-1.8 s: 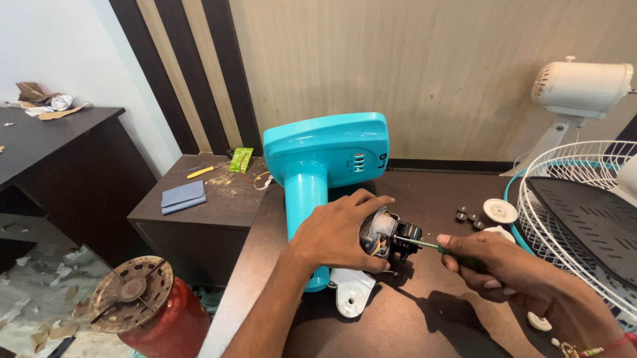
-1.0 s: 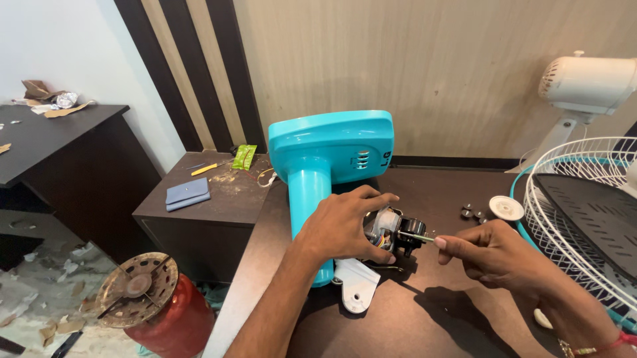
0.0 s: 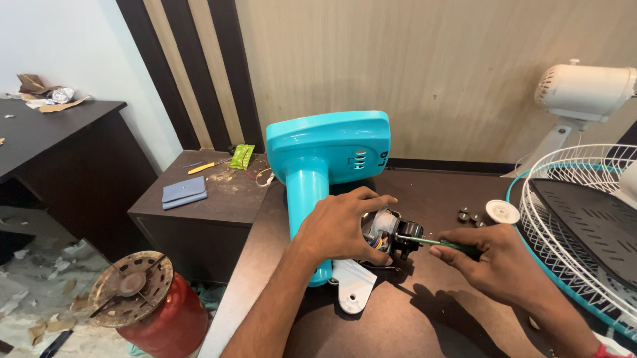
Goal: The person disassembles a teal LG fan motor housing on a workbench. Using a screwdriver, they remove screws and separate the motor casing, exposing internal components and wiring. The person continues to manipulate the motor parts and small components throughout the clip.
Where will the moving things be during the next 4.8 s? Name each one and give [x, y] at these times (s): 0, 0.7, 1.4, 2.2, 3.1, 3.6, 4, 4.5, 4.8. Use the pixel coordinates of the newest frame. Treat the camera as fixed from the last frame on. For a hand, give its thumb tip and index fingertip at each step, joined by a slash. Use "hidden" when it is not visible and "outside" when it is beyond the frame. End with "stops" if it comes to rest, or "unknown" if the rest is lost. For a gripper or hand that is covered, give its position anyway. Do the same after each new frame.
left hand: [385, 267]/[394, 202] [383, 267]/[394, 202] [382, 266]/[392, 202] [382, 268]/[392, 203] [399, 248]/[392, 209] [397, 250]/[393, 208] [393, 256]/[393, 203] stops
right hand: [435, 253]/[434, 240] [433, 241]/[432, 225] [436, 239]/[455, 264] [434, 243]/[451, 259] [436, 244]/[441, 243] [427, 257]/[431, 248] [433, 243]/[441, 244] [434, 249]/[436, 238] [436, 238]/[440, 247]

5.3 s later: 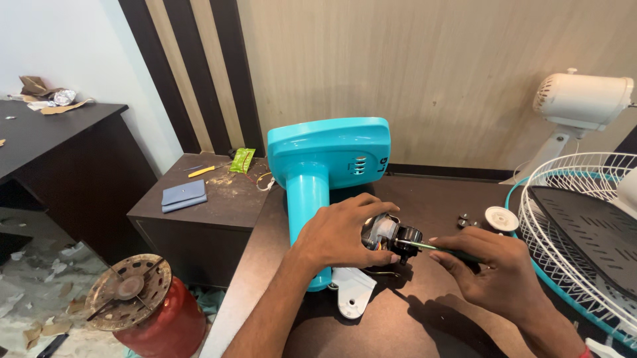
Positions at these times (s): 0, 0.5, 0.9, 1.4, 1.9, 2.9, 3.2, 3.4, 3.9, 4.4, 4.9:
left hand: [393, 262]/[393, 209] [395, 263]/[395, 208] [393, 264]/[393, 209] [393, 264]/[393, 210] [394, 262]/[393, 208] [357, 187]/[376, 181] [355, 187]/[376, 182] stops
right hand: [435, 259]/[435, 244] [442, 236]/[428, 233] [436, 255]/[435, 232] [429, 263]/[427, 242] [436, 251]/[436, 228] [437, 254]/[446, 212] [434, 258]/[439, 217] [437, 250]/[439, 219] [436, 258]/[438, 222] [434, 260]/[439, 225] [437, 256]/[439, 227]

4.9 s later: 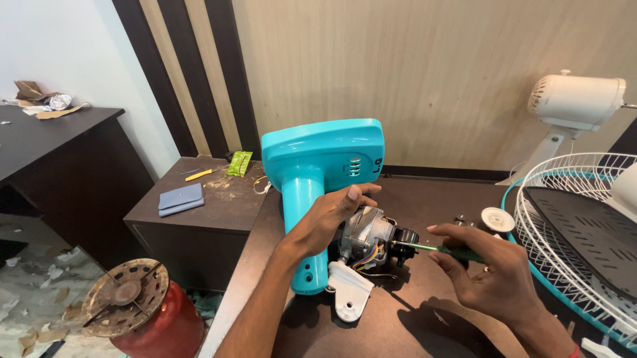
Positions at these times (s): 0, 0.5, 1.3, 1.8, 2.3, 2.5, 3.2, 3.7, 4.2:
green-handled screwdriver: [440, 250] [439, 252] [439, 251] [438, 252] [438, 252] [439, 253] [438, 254] [450, 237] [414, 269]
left hand: [352, 191]/[374, 189] [353, 191]/[375, 190] [349, 189]/[377, 190] [392, 255]/[394, 231] [394, 252]/[395, 234] [393, 248]/[395, 234] [384, 252]/[395, 231] [391, 256]/[394, 228] [375, 260]/[396, 216]
right hand: [433, 258]/[434, 229] [431, 259]/[431, 230] [432, 258]/[431, 230] [442, 260]/[424, 240] [430, 250]/[429, 237] [429, 263]/[429, 235] [446, 262]/[428, 247] [434, 239]/[430, 236] [395, 256]/[399, 239]

